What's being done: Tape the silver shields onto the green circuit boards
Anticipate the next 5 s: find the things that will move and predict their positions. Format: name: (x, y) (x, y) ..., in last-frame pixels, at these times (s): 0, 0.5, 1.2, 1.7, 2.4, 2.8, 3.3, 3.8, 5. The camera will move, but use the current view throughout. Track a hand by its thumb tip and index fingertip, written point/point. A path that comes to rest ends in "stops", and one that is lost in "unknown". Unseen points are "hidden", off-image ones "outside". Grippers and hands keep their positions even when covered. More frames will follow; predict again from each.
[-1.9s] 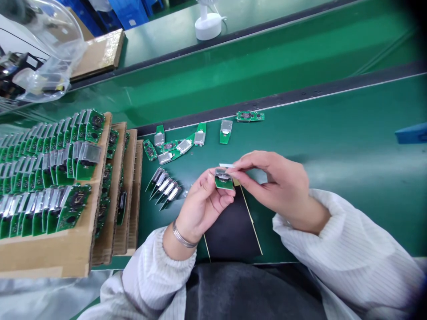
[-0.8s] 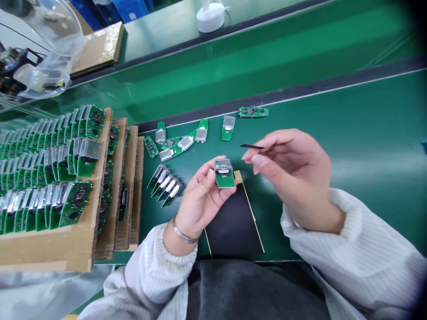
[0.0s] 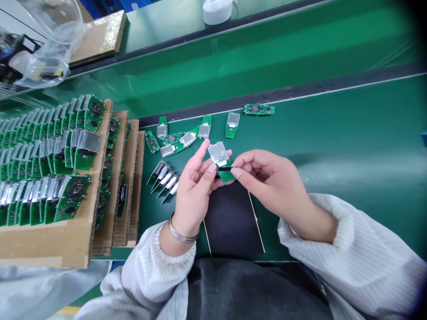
green circuit board with silver shield: (222, 161) (223, 162) (202, 161) (203, 163) (215, 161) (222, 163) stops
small black tape strip: (225, 168) (224, 169) (226, 168) (223, 169) (238, 159) (223, 170) stops
left hand: (217, 163)/(209, 138) (222, 170)/(212, 141) (225, 168)/(199, 137) (222, 167)/(197, 137) (216, 169)/(205, 142) (220, 173)/(212, 147) (224, 170)/(214, 146) stops
right hand: (232, 171)/(234, 172) (231, 169)/(231, 172) (230, 168)/(229, 172) (228, 170)/(229, 172) (246, 160)/(246, 166) (232, 170)/(232, 174) stops

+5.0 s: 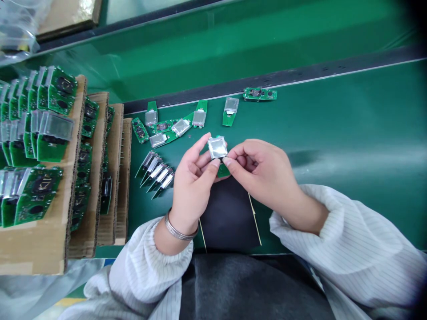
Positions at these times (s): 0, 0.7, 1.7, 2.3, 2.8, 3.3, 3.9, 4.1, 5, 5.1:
left hand: (222, 158)/(210, 133) (225, 157)/(211, 132) (217, 164)/(224, 127) (216, 157)/(206, 130) (218, 159)/(209, 134) stops
right hand: (228, 160)/(229, 165) (228, 160)/(230, 166) (226, 165)/(219, 159) (228, 159)/(228, 147) (222, 160)/(224, 151) (219, 163)/(217, 155) (216, 164)/(219, 158) (216, 165)/(220, 158) (220, 167)/(222, 157) (219, 167)/(222, 157)

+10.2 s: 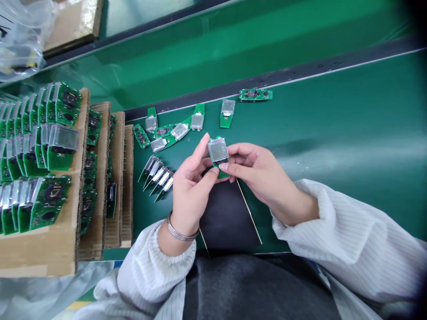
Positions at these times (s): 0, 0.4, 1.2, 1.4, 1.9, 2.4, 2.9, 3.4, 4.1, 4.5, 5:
green circuit board with silver shield: (220, 156) (221, 157) (216, 157) (216, 157) (217, 159) (217, 159) (216, 160) (219, 160) (218, 161) (213, 162) (186, 177)
left hand: (220, 167)/(209, 135) (222, 169)/(211, 135) (215, 165)/(205, 135) (213, 165)/(205, 136) (215, 165)/(208, 137) (216, 164)/(209, 139) (212, 164)/(211, 141) (215, 164)/(209, 138) (209, 163)/(208, 138) (206, 161)/(206, 137) (192, 185)/(184, 161)
right hand: (216, 169)/(218, 155) (213, 172)/(219, 156) (219, 165)/(215, 157) (219, 164)/(217, 158) (219, 165)/(219, 158) (215, 165)/(218, 159) (220, 162)/(221, 159) (221, 166)/(221, 160) (224, 166)/(220, 160) (225, 154)/(223, 148) (210, 177)/(211, 164)

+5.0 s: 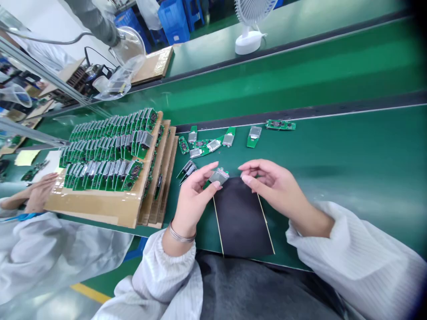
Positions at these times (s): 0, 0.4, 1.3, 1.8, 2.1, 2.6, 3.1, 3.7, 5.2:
green circuit board with silver shield: (219, 177) (247, 180) (254, 180) (253, 180) (253, 181) (253, 181) (249, 179) (247, 179) (190, 167)
bunch of shielded green circuit boards: (187, 172) (187, 172) (187, 172) (187, 172) (187, 172) (187, 172) (187, 172) (187, 172) (200, 181)
left hand: (223, 183)/(219, 165) (252, 183)/(245, 158) (249, 185)/(249, 159) (251, 186)/(251, 159) (251, 188)/(251, 158) (251, 189)/(251, 158) (243, 182)/(246, 159) (240, 181)/(245, 159) (207, 191)/(196, 162)
right hand: (238, 179)/(239, 171) (251, 170)/(248, 163) (253, 167)/(250, 165) (253, 168)/(251, 164) (255, 166)/(251, 163) (255, 168)/(252, 162) (252, 169)/(250, 162) (250, 166)/(247, 162) (246, 180)/(241, 183)

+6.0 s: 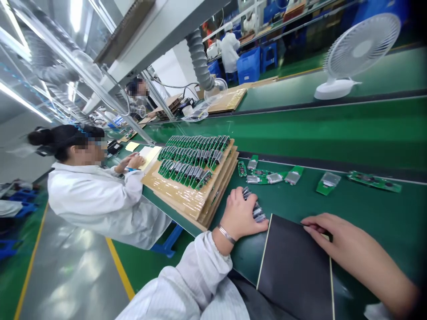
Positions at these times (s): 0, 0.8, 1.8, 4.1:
bunch of shielded green circuit boards: (254, 205) (146, 187) (151, 165) hidden
left hand: (270, 224)/(258, 203) (126, 187)/(153, 172) (156, 167)/(151, 164) unknown

